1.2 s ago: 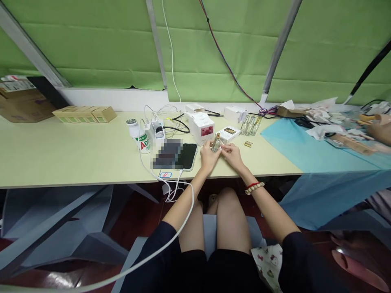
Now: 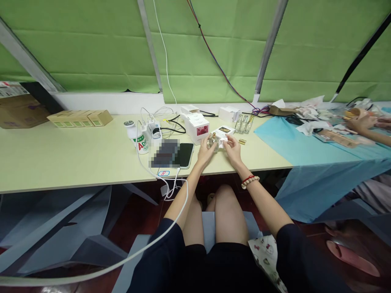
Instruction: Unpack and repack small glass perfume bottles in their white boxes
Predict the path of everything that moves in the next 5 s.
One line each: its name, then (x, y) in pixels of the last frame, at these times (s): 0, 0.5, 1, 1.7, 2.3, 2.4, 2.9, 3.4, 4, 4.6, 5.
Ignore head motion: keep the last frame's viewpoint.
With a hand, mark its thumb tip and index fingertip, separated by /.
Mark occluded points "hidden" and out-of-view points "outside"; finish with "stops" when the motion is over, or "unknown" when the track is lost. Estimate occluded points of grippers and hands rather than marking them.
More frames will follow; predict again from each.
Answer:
left hand: (216, 143)/(211, 135) (219, 146)/(213, 137) (217, 145)/(212, 140) (212, 138)/(211, 138) (209, 141)/(206, 138) (207, 140)/(203, 138) (211, 140)/(213, 140) (207, 140)/(211, 143) (208, 139)/(215, 140) (201, 138)/(210, 140) (201, 140)/(210, 138)

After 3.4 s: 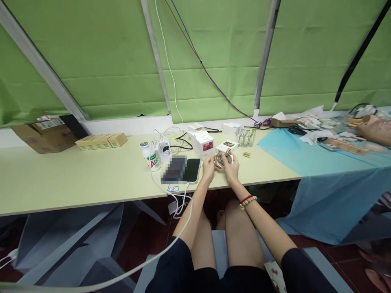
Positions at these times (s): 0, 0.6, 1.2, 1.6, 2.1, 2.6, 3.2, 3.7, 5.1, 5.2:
white wiping tissue: (230, 158) (228, 157) hidden hidden hidden (213, 153) (211, 153) (211, 154) (226, 153) (225, 153)
left hand: (214, 154)/(217, 157) (214, 153)/(221, 154) (208, 153)/(217, 154) (208, 155)/(216, 152) (208, 153)/(214, 151) (212, 154)/(219, 150) (210, 152)/(214, 148) (205, 151)/(216, 152) (211, 153)/(217, 154) (209, 153)/(217, 154)
right hand: (222, 155)/(227, 151) (220, 155)/(227, 147) (220, 150)/(214, 146) (213, 156)/(220, 148) (215, 155)/(228, 145) (212, 158)/(213, 146) (211, 158)/(211, 150) (210, 160)/(210, 153) (225, 153)/(228, 149) (225, 153)/(228, 149)

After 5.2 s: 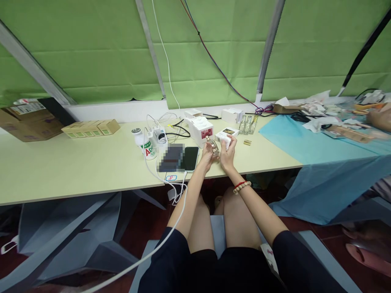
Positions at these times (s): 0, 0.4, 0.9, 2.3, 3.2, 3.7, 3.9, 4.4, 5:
gold bottle cap: (247, 142) (247, 142) (247, 142) (247, 142) (247, 142) (247, 142) (242, 139) (224, 130) (221, 136)
white wiping tissue: (225, 141) (214, 144) (221, 142) (234, 144) hidden hidden hidden hidden hidden
left hand: (207, 140)/(216, 142) (204, 139)/(214, 139) (213, 140)/(216, 140) (215, 144)/(212, 142) (227, 149)/(213, 140) (217, 148)/(208, 138) (218, 148)/(213, 138) (215, 147)/(216, 140) (215, 148)/(216, 140)
right hand: (224, 141)/(227, 136) (212, 147)/(216, 140) (215, 142)/(222, 139) (233, 141)/(234, 142) (267, 168)/(265, 160) (226, 150)/(229, 134) (241, 145)/(240, 137) (226, 128)/(223, 125) (221, 138)/(220, 137)

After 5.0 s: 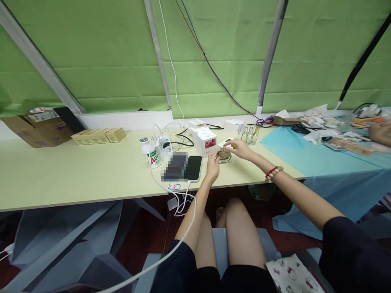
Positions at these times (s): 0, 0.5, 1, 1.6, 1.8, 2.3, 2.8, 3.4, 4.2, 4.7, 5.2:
round glass perfume bottle: (224, 155) (224, 154) (224, 157) (234, 156) (248, 149) (252, 149) (249, 152) (246, 151) stops
gold bottle cap: (225, 146) (231, 139) (222, 148) (236, 147) (251, 142) (253, 140) (251, 144) (248, 144) stops
white perfume box with gold picture: (227, 144) (227, 144) (227, 144) (227, 144) (227, 144) (231, 148) (230, 151) (230, 155) (227, 148) (231, 152) (230, 150)
left hand: (219, 157)/(220, 150) (219, 157)/(220, 150) (220, 157)/(220, 150) (222, 162)/(222, 151) (231, 161)/(233, 152) (234, 156)/(228, 147) (230, 161)/(224, 150) (218, 153)/(217, 152) (223, 150)/(218, 150) (227, 157)/(218, 149) (227, 158)/(220, 145)
right hand: (225, 148)/(224, 147) (230, 135)/(224, 132) (221, 147)/(219, 145) (231, 158)/(232, 150) (244, 150)/(248, 144) (247, 148)/(252, 144) (245, 150)/(250, 147) (240, 151)/(244, 147) (242, 149)/(245, 144) (243, 149)/(250, 137) (241, 151)/(246, 140)

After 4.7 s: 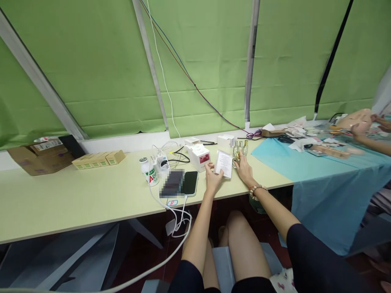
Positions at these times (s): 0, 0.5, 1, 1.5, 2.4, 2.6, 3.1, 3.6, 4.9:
round glass perfume bottle: (237, 163) (236, 162) (234, 164) (235, 165) (235, 166) (234, 164) (234, 152) (211, 159) hidden
gold bottle cap: (239, 156) (236, 157) (237, 159) (237, 159) (237, 160) (234, 161) (241, 144) (215, 155) hidden
white perfume box with gold picture: (224, 164) (222, 163) (214, 160) (215, 162) (219, 177) (219, 177) (214, 170) (215, 174) (214, 169)
left hand: (221, 170)/(212, 163) (221, 170)/(213, 160) (215, 167)/(206, 160) (215, 171)/(210, 163) (211, 167)/(213, 176) (211, 166)/(214, 176) (209, 166)/(208, 163) stops
right hand: (235, 161)/(240, 150) (233, 164)/(236, 153) (231, 165)/(236, 155) (231, 166)/(236, 156) (233, 165)/(235, 155) (231, 166)/(232, 158) (232, 151)/(240, 139) (208, 161)/(210, 152) (217, 168)/(215, 163)

